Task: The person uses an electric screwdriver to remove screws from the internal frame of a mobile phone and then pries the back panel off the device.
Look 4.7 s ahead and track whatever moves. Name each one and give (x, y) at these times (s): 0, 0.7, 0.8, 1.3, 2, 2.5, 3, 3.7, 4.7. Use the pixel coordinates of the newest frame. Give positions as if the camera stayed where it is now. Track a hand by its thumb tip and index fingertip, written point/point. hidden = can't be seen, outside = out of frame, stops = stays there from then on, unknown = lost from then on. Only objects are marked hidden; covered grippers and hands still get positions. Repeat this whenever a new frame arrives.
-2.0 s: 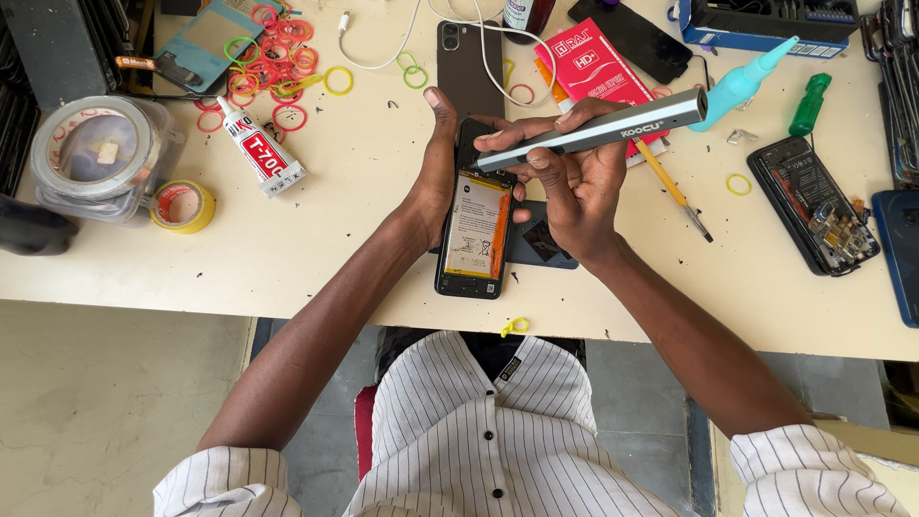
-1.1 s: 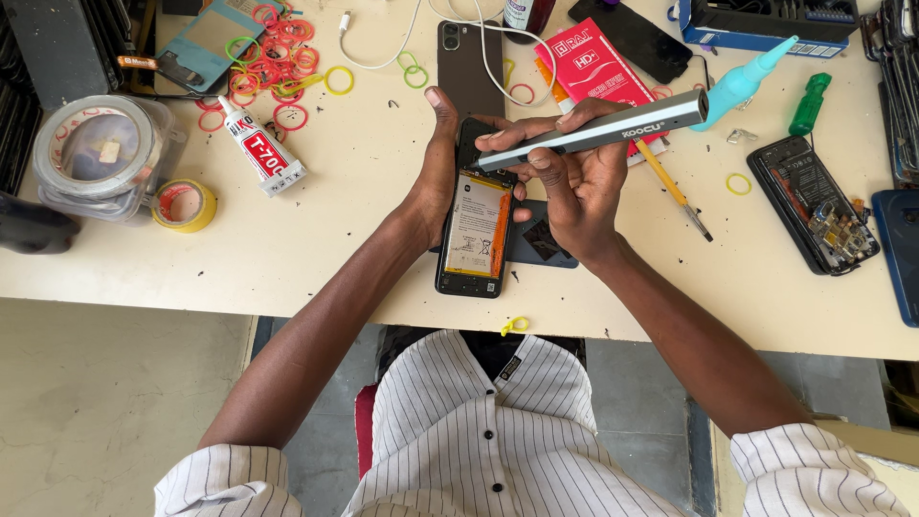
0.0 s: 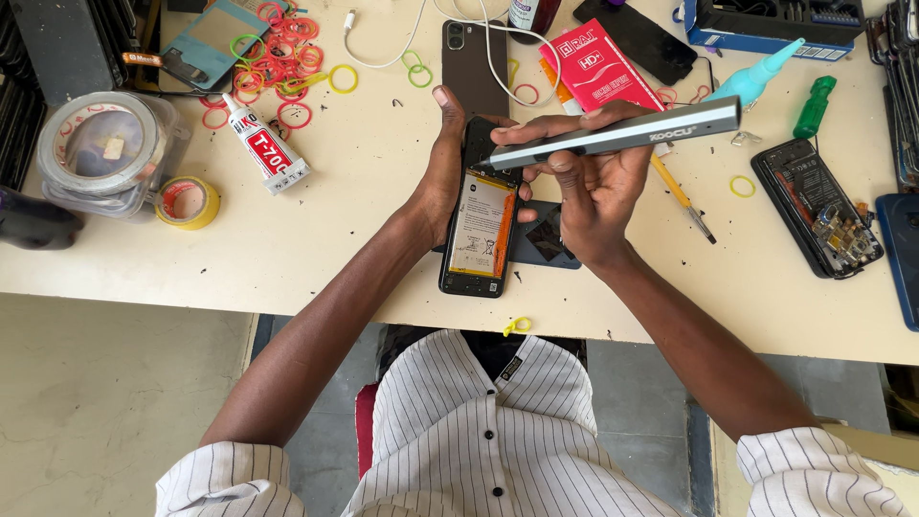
gray electric screwdriver: (612, 136) (491, 165) (487, 164) (528, 157) (548, 121) (574, 93) (627, 84) (622, 102) (623, 101)
left hand: (434, 92)/(523, 139) (442, 98)/(519, 132) (445, 100)/(518, 130) (433, 74)/(512, 122) (439, 69)/(511, 116) (430, 71)/(517, 118) (442, 74)/(516, 122) stops
right hand: (560, 149)/(586, 128) (483, 178)/(486, 161) (484, 180)/(486, 162) (519, 188)/(532, 179) (534, 162)/(530, 141) (554, 118)/(541, 93) (583, 108)/(595, 94) (565, 122)/(584, 114) (583, 113)/(584, 109)

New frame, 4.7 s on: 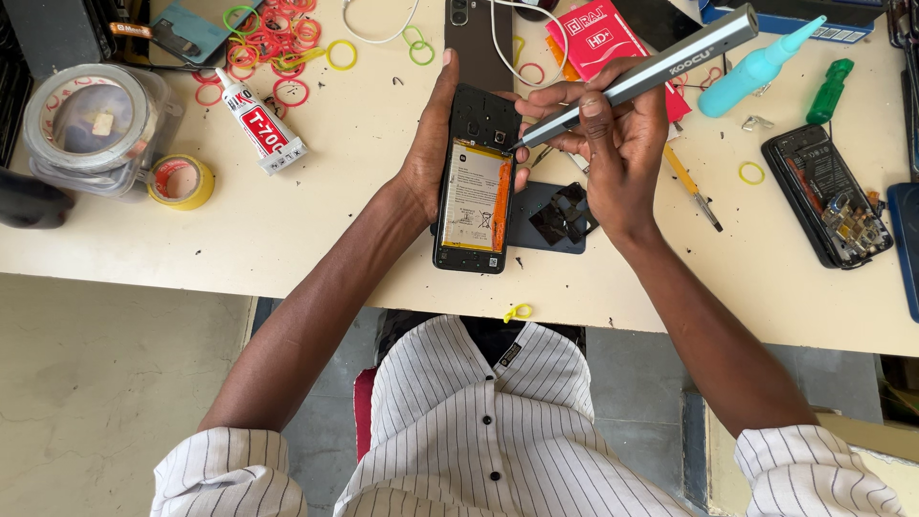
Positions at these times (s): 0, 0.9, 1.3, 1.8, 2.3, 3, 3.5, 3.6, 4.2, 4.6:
black phone with exposed battery: (477, 181) (476, 182) (476, 180) (478, 190) (457, 177) (495, 155) (515, 225) (524, 235) (496, 193) (482, 210)
gray electric screwdriver: (635, 82) (639, 85) (665, 72) (640, 64) (645, 66) (578, 100) (567, 126) (563, 130) (573, 68) (567, 63)
left hand: (443, 57)/(522, 107) (445, 57)/(521, 107) (448, 41)/(519, 105) (594, 186)/(524, 114) (556, 72)/(519, 121) (433, 67)/(515, 30) (510, 64)/(565, 97) (521, 103)/(583, 146) (523, 99)/(569, 164) (517, 84)/(573, 146)
right hand: (593, 95)/(594, 91) (590, 101)/(594, 97) (622, 92)/(619, 79) (615, 67)/(615, 60) (637, 52)/(631, 48) (547, 137)/(549, 135) (565, 202)/(555, 176) (568, 206)/(558, 184) (586, 88)/(556, 64) (567, 97)/(548, 60)

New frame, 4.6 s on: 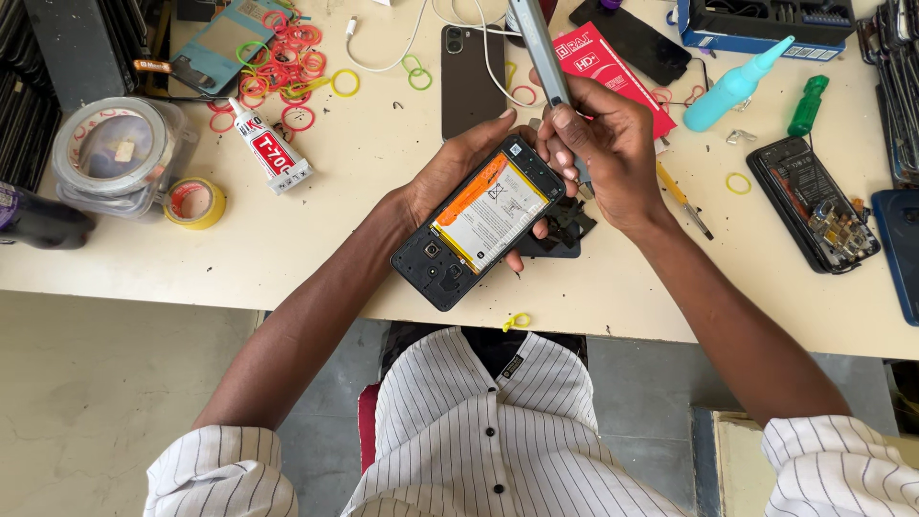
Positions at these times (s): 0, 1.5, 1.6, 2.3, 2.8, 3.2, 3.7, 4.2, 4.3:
gray electric screwdriver: (553, 83) (652, 97) (649, 98) (641, 116) (646, 118) (645, 122) (637, 118) (637, 118) (645, 118)
left hand: (507, 104)/(562, 160) (498, 121)/(524, 167) (500, 123)/(524, 167) (499, 122)/(525, 167) (502, 123)/(527, 166) (459, 84)/(546, 149) (436, 77)/(531, 150) (433, 79)/(520, 146) (441, 81)/(525, 150)
right hand: (554, 114)/(536, 81) (602, 117)/(620, 99) (600, 119)/(619, 100) (582, 136)/(605, 110) (589, 136)/(613, 110) (590, 137)/(613, 111) (587, 138)/(605, 112) (589, 132)/(608, 115) (599, 130)/(616, 109)

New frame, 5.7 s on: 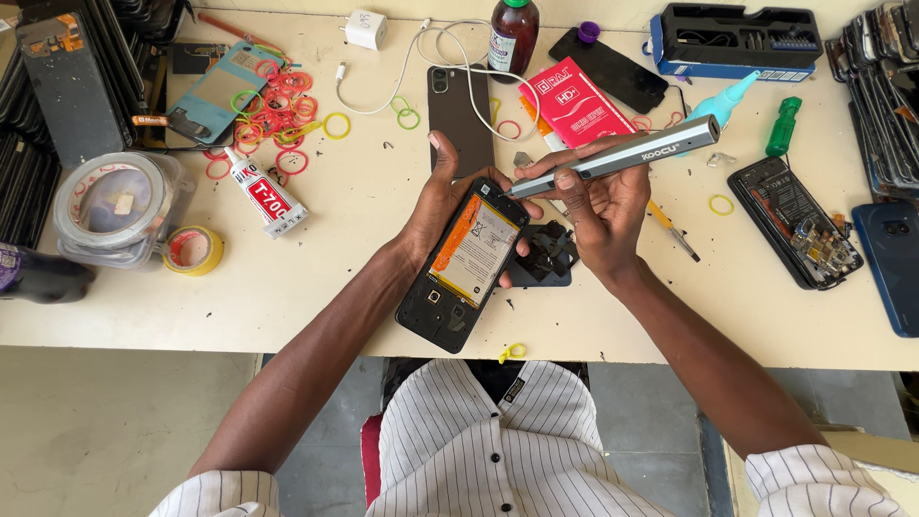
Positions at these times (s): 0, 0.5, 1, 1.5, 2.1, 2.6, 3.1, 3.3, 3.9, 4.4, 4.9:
left hand: (429, 133)/(502, 195) (430, 134)/(501, 195) (435, 135)/(503, 196) (435, 135)/(503, 197) (444, 129)/(507, 196) stops

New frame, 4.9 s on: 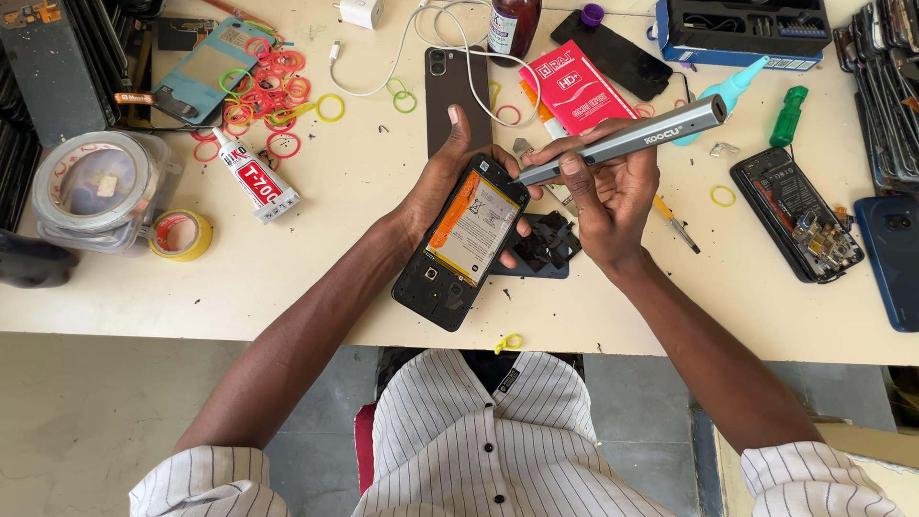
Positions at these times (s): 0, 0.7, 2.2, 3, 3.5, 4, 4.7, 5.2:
gray electric screwdriver: (622, 144) (622, 142) (621, 143) (624, 143) (621, 65) (567, 157) (560, 170) (560, 170)
right hand: (569, 158)/(589, 134) (569, 159)/(590, 133) (568, 157)/(591, 133) (571, 159)/(591, 135) (593, 111)/(604, 79) (563, 151)/(566, 120) (518, 200)/(518, 186) (518, 194)/(527, 184)

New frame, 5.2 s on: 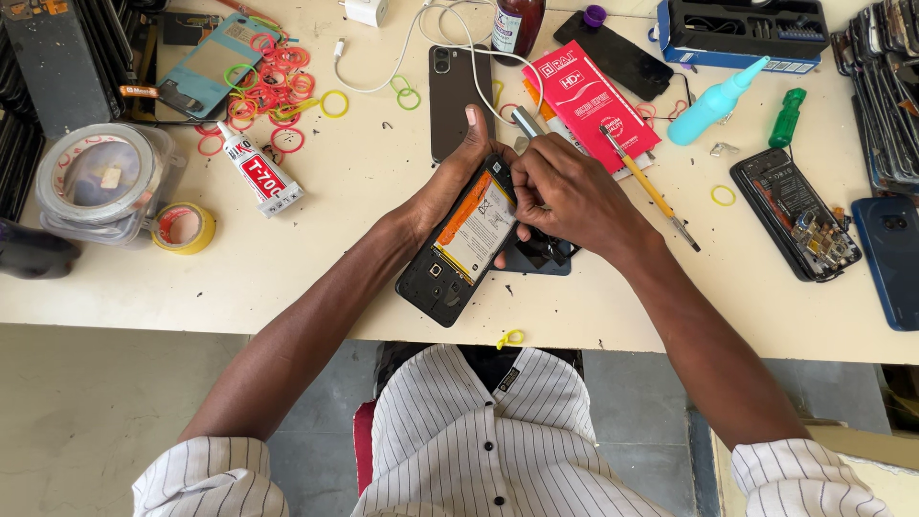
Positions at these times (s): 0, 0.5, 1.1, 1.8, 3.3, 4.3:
black phone with exposed battery: (461, 240) (448, 216) (454, 213) stops
gray electric screwdriver: (563, 165) (563, 165) (563, 165) (580, 116) (627, 99) (613, 111)
left hand: (466, 110)/(523, 178) (449, 81)/(495, 138) (449, 91)/(499, 148) (462, 98)/(528, 159) (463, 99)/(520, 161) (462, 100)/(516, 161)
right hand: (521, 190)/(531, 180) (535, 201)/(545, 184) (569, 130)/(567, 124) (598, 107)/(571, 110) (584, 115)/(606, 100) (566, 128)/(589, 102)

